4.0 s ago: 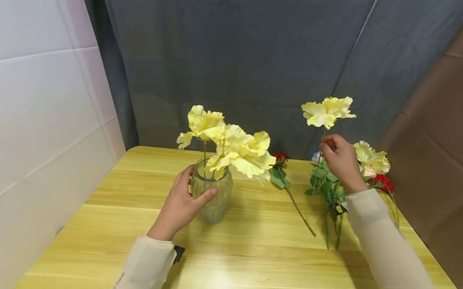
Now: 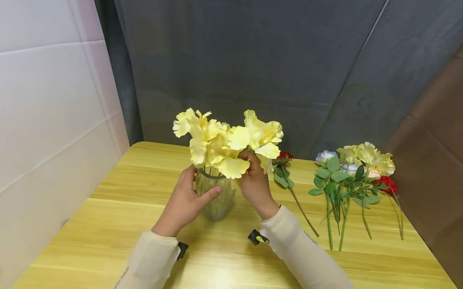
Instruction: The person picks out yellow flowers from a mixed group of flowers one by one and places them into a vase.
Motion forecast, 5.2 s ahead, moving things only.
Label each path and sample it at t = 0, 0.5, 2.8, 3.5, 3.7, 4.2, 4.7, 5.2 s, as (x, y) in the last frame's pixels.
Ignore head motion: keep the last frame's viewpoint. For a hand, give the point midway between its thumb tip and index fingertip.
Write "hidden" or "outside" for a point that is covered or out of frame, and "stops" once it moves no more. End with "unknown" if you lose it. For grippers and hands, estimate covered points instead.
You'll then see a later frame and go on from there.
yellow artificial flower: (350, 155) (350, 155) (347, 152) (357, 135) (360, 131) (348, 116) (358, 108) (385, 119)
right hand: (229, 164) (233, 169) (337, 179) (338, 162) (335, 155) (322, 142) (315, 135) (317, 137)

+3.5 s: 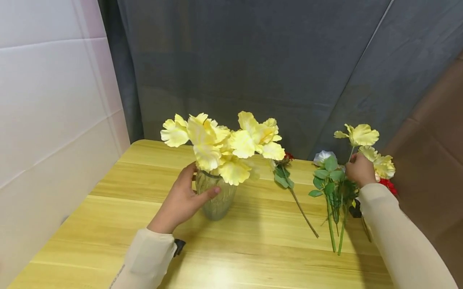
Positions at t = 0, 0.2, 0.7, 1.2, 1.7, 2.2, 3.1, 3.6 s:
yellow artificial flower: (358, 136) (361, 132) (349, 117) (360, 109) (387, 120) (390, 140) (362, 147) hidden
right hand: (339, 163) (335, 156) (323, 142) (317, 135) (318, 137) (313, 147) (292, 152) unknown

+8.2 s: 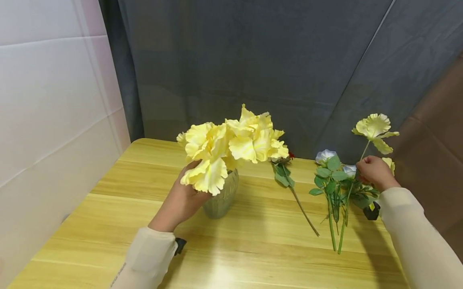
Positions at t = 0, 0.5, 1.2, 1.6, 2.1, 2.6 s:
yellow artificial flower: (375, 131) (369, 112) (413, 112) (418, 126) (418, 157) hidden
right hand: (346, 165) (334, 152) (335, 143) (332, 146) (328, 155) unknown

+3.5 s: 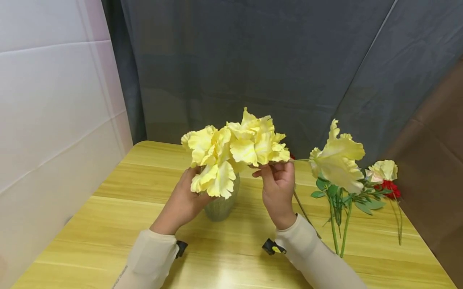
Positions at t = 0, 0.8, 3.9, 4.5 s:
yellow artificial flower: (336, 159) (295, 141) (286, 149) (286, 149)
yellow artificial flower: (384, 171) (384, 171) (390, 168) (418, 140)
right hand: (256, 161) (233, 168) (380, 198) (375, 174)

